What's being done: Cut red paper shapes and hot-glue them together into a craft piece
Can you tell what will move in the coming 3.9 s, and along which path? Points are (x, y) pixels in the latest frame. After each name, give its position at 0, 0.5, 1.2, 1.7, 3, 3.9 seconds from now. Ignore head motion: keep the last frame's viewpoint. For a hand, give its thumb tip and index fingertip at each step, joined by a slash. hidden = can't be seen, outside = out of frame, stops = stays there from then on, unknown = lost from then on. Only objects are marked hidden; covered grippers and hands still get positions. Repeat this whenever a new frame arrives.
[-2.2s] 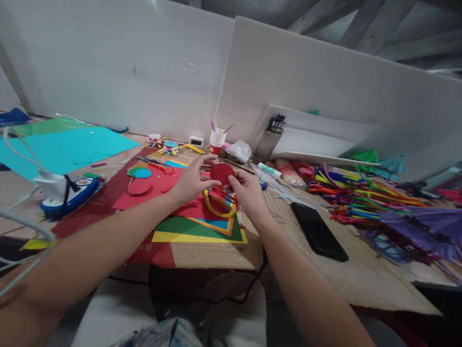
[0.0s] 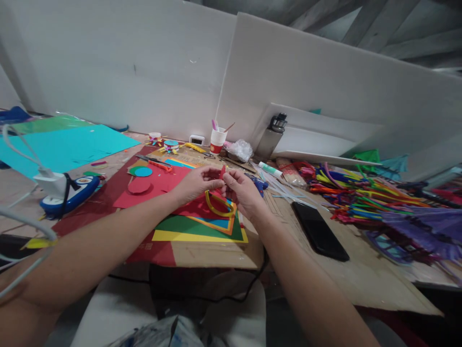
red paper circle: (223, 174) (222, 175) (224, 177) (223, 180) (199, 220) (198, 224)
yellow and red handled scissors: (219, 202) (219, 202) (219, 202) (219, 202) (215, 196) (230, 188)
red paper sheet: (196, 205) (196, 205) (196, 205) (196, 205) (196, 205) (188, 195)
left hand: (228, 183)/(225, 174) (229, 177)/(226, 171) (228, 182)/(226, 177) (228, 181)/(221, 186) (205, 217)/(200, 213) (196, 194)/(194, 180)
right hand: (221, 174)/(223, 178) (222, 174)/(224, 178) (227, 170)/(227, 177) (227, 170)/(226, 177) (217, 200)/(218, 189) (225, 185)/(226, 170)

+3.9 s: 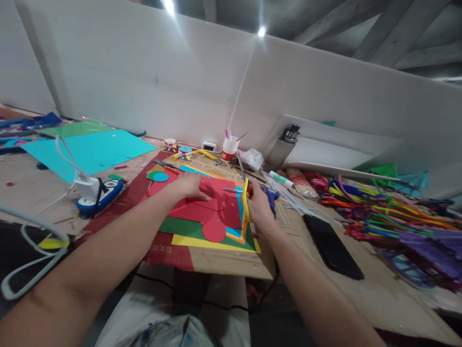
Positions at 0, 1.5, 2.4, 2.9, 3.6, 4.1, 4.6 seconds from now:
yellow and red handled scissors: (244, 197) (244, 189) (279, 180) (249, 184) (242, 188) stops
red paper sheet: (203, 200) (208, 179) (240, 163) (203, 134) (217, 146) (218, 147) (218, 149)
left hand: (210, 200)/(208, 186) (208, 169)/(205, 165) (234, 169)/(231, 169) (204, 148)/(199, 146) (217, 156)/(213, 152) stops
right hand: (239, 193)/(240, 179) (237, 186)/(239, 177) (257, 175)/(265, 177) (238, 184)/(242, 182) (232, 191)/(239, 199) (232, 191)/(237, 200) (234, 193)/(242, 203)

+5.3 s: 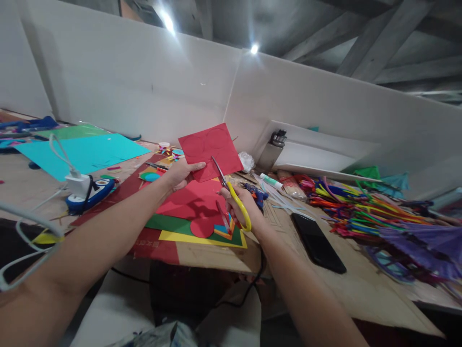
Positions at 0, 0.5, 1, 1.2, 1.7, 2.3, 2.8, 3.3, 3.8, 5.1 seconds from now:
red paper sheet: (210, 153) (212, 160) (210, 163) (211, 166) (210, 169) (213, 165) (210, 170) (208, 165) (215, 170) (215, 173)
left hand: (210, 163)/(207, 157) (208, 159)/(205, 154) (204, 156)/(203, 156) (205, 159)/(203, 159) (208, 165)/(195, 167) (209, 162)/(207, 162) (210, 164)/(205, 163) (205, 160)/(203, 160) (213, 167)/(211, 166) (211, 164)/(209, 164)
right hand: (218, 189)/(224, 200) (218, 189)/(224, 200) (211, 192)/(221, 202) (211, 194)/(221, 199) (217, 192)/(225, 203) (215, 193)/(223, 200) (225, 197)/(230, 203) (225, 199)/(227, 203) (227, 198)/(228, 200) (221, 195)/(226, 201)

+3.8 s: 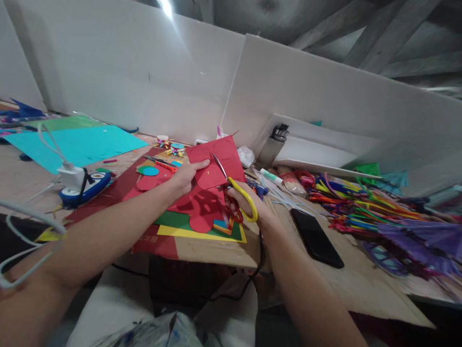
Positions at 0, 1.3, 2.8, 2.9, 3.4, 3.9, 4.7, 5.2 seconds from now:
yellow and red handled scissors: (230, 182) (232, 186) (234, 174) (235, 174) (243, 168) (228, 181) stops
red paper sheet: (215, 164) (215, 167) (206, 172) (206, 172) (212, 154) (206, 154) (208, 158) (211, 162)
left hand: (213, 161)/(211, 161) (211, 158)/(208, 158) (207, 155)/(202, 156) (209, 156)/(205, 157) (214, 159)/(212, 155) (204, 156)/(204, 154) (207, 160)/(207, 158) (212, 168)/(213, 163)
right hand: (227, 193)/(227, 196) (221, 190)/(226, 196) (223, 171)/(224, 180) (222, 176)/(224, 177) (233, 167)/(235, 170) (219, 184)/(226, 192) (219, 182)/(227, 194) (218, 184)/(226, 196)

